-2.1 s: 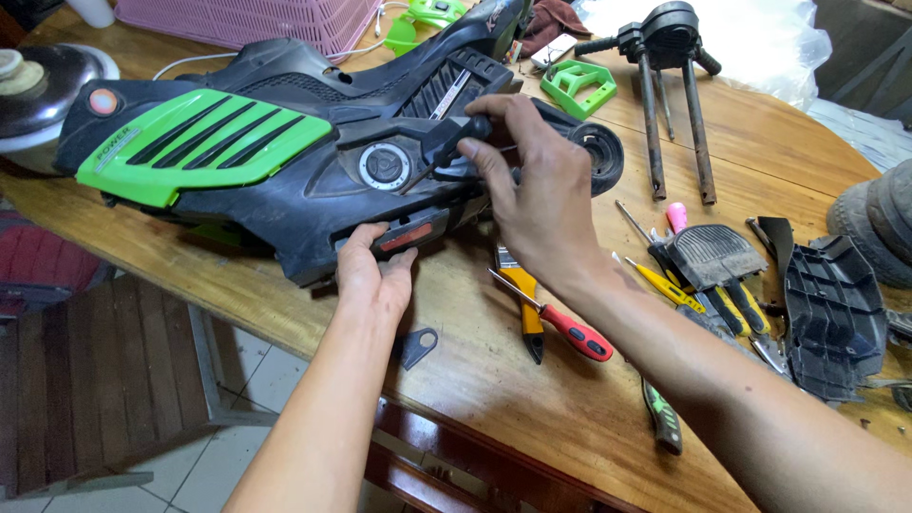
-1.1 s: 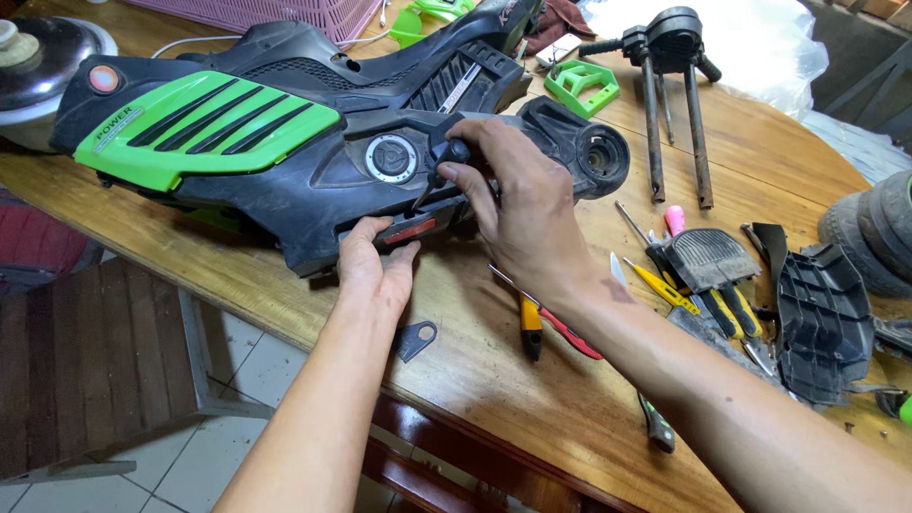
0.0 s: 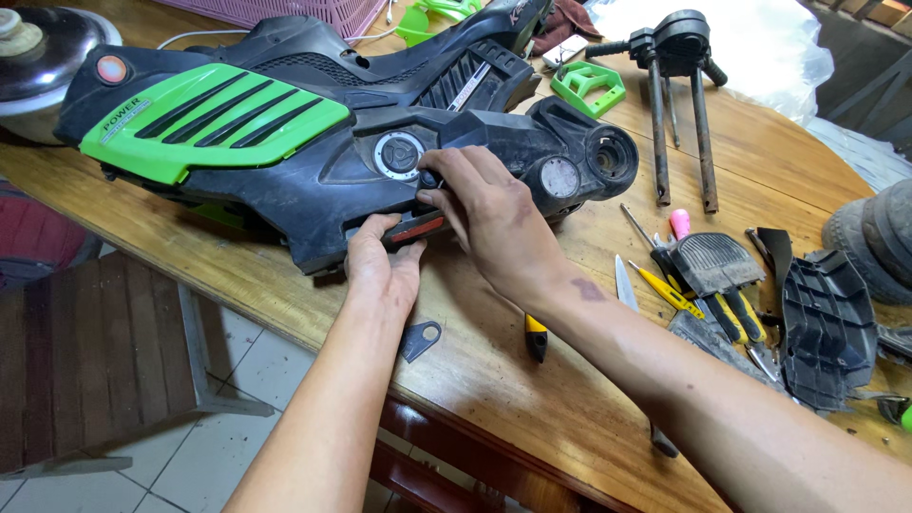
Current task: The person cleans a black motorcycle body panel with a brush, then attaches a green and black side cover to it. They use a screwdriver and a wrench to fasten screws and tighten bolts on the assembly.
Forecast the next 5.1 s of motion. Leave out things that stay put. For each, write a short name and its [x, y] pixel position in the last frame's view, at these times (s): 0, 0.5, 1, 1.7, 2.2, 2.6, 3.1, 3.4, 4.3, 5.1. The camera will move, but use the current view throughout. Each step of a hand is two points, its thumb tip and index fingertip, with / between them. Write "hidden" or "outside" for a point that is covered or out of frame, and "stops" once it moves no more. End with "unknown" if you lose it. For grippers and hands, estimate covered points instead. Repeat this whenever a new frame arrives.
small black-handled screwdriver: [429, 182] [430, 181] [439, 184] [437, 195] [433, 195] [424, 197] [430, 196] [419, 201] [447, 194] [431, 201]
right hand: [429, 196]/[426, 161] [429, 192]/[424, 158] [440, 200]/[437, 169] [440, 209]/[430, 175] [432, 214]/[434, 183] [420, 212]/[427, 185] [436, 207]/[426, 180] [417, 218]/[424, 195] [430, 208]/[463, 184] [416, 218]/[438, 193]

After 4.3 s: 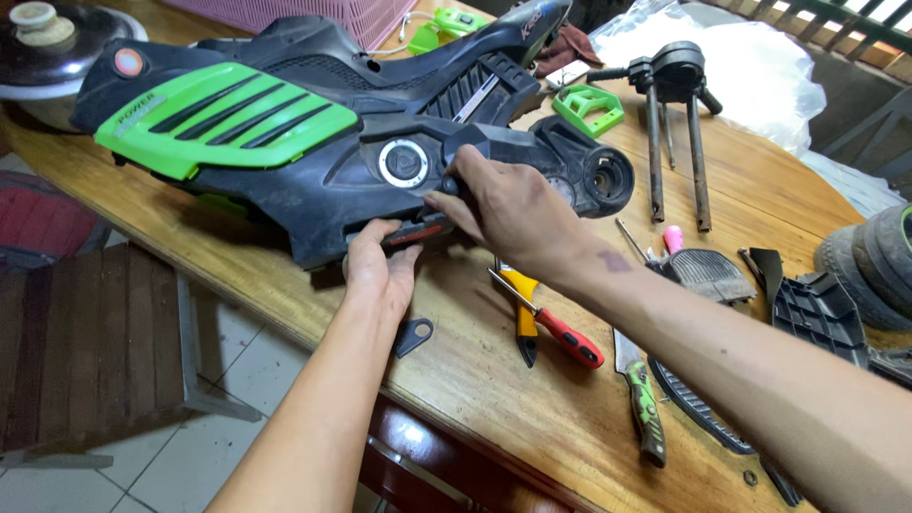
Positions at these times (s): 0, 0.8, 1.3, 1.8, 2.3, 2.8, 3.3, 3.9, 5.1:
small black-handled screwdriver: [447, 187] [431, 192] [418, 191] [428, 180] [424, 175] [430, 184] [423, 155] [417, 166] [441, 162]
right hand: [430, 200]/[464, 178] [416, 208]/[439, 185] [416, 209]/[417, 183] [420, 194]/[435, 174] [406, 184]/[433, 169] [429, 193]/[431, 147] [416, 169]/[422, 133] [398, 177]/[422, 154] [428, 163]/[455, 158]

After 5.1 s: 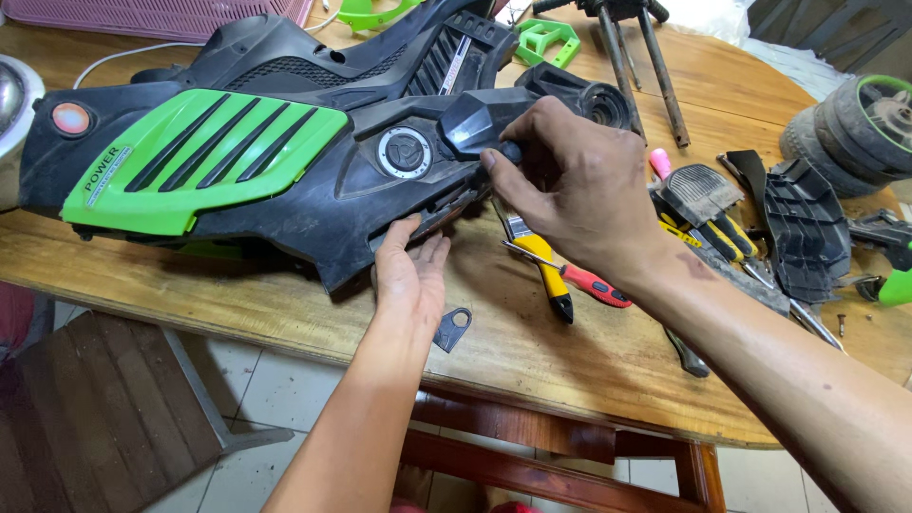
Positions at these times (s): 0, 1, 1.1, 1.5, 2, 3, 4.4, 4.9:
black motorcycle body panel with green side cover: [346, 164] [343, 161] [343, 159] [346, 158] [337, 152] stops
small black-handled screwdriver: [502, 155] [463, 169] [455, 172] [450, 181] [453, 183] [444, 164] [428, 186] hidden
left hand: [412, 219]/[417, 216] [409, 215]/[414, 211] [410, 215]/[415, 211] [409, 215]/[416, 211] [402, 209]/[405, 206] stops
right hand: [488, 159]/[516, 148] [446, 179]/[483, 163] [439, 180]/[479, 168] [444, 197]/[455, 172] [448, 201]/[460, 176] [426, 169]/[464, 171] [433, 191]/[440, 179] [417, 194]/[443, 180]

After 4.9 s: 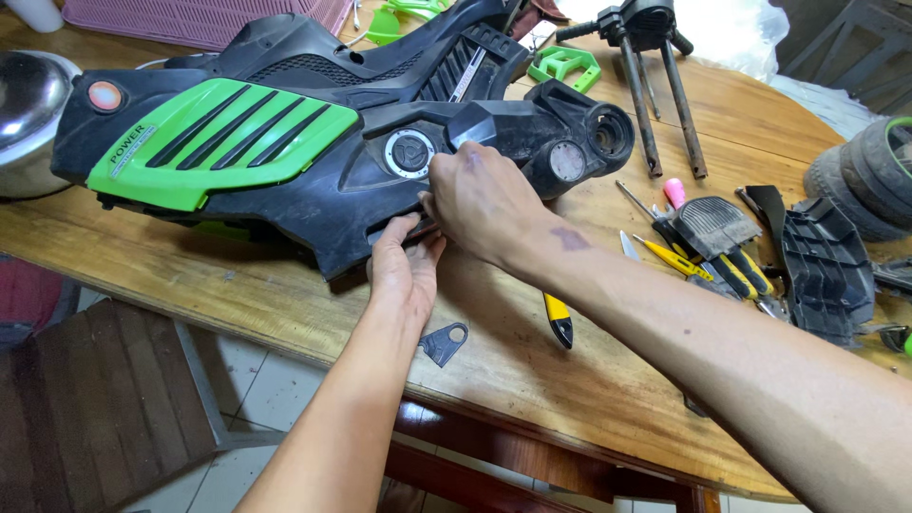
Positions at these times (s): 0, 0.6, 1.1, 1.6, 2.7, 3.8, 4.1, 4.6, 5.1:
small black-handled screwdriver: hidden hidden hidden hidden hidden [450, 154] [437, 168] [442, 160] [449, 178]
right hand: [427, 197]/[454, 186] [442, 205]/[451, 206] [440, 232]/[445, 217] [430, 187]/[441, 189] [455, 207]/[456, 191] [421, 168]/[454, 136] [429, 174]/[424, 153] [428, 179]/[444, 130] [451, 181]/[439, 157]

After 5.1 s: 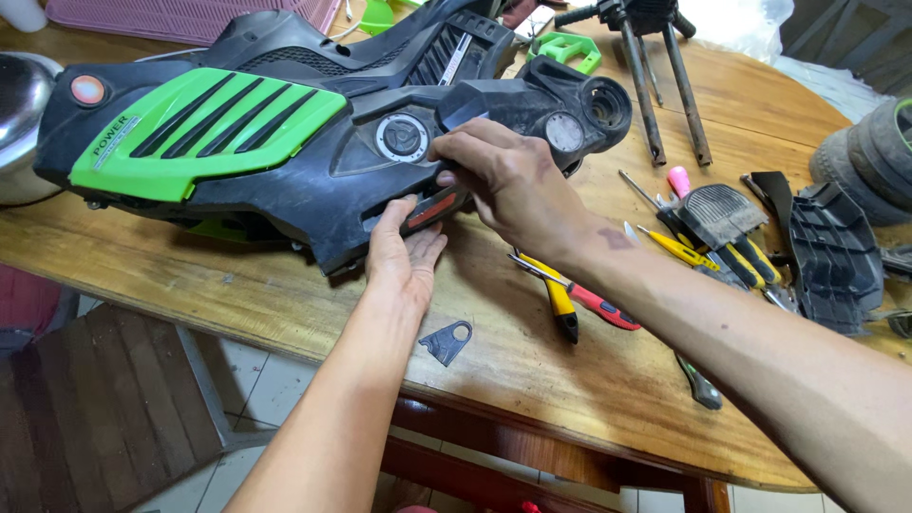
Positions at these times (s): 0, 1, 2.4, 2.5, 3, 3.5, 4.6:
small black-handled screwdriver: [445, 167] [521, 186] [546, 268] stops
black and yellow screwdriver: [663, 212] [663, 212] [650, 240] [648, 243] [645, 174] [580, 147] [563, 103]
right hand: [447, 171]/[434, 147] [584, 167]/[562, 178] [652, 260]/[671, 254] [644, 262]/[673, 244] [649, 161]/[660, 170] [595, 118]/[596, 141] [545, 67]/[569, 84]

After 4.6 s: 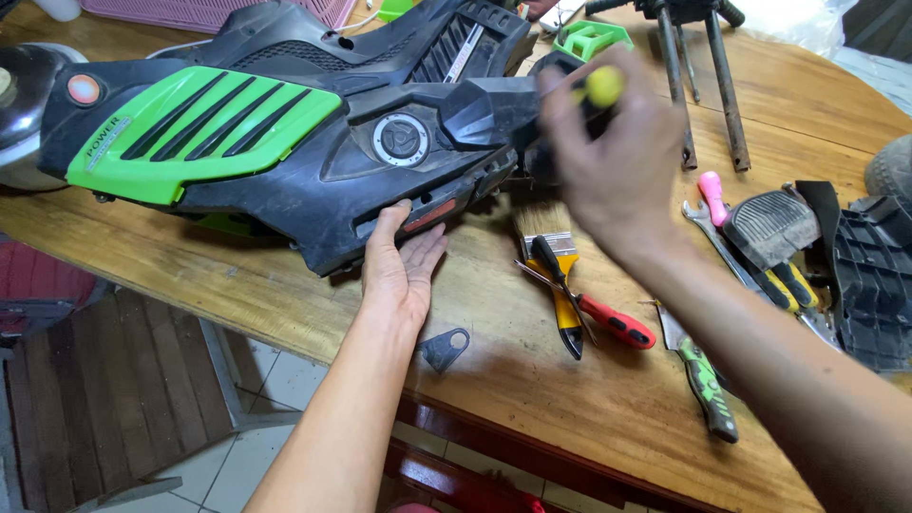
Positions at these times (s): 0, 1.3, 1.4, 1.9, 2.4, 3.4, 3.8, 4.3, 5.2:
black and yellow screwdriver: [549, 121] [585, 131] [586, 131] [591, 106] [592, 91] [588, 88] [582, 80] [579, 74] [580, 83]
left hand: [401, 204]/[411, 209] [445, 185]/[446, 197] [444, 183]/[447, 196] [446, 170]/[445, 187] [481, 195]/[486, 194] [486, 164]/[483, 167] stops
right hand: [545, 72]/[574, 90] [552, 110]/[578, 127] [554, 114]/[579, 129] [548, 97]/[577, 99] [548, 79]/[581, 80] [544, 86]/[578, 79] [540, 80]/[574, 68] [546, 81]/[580, 55] [557, 90]/[585, 53]

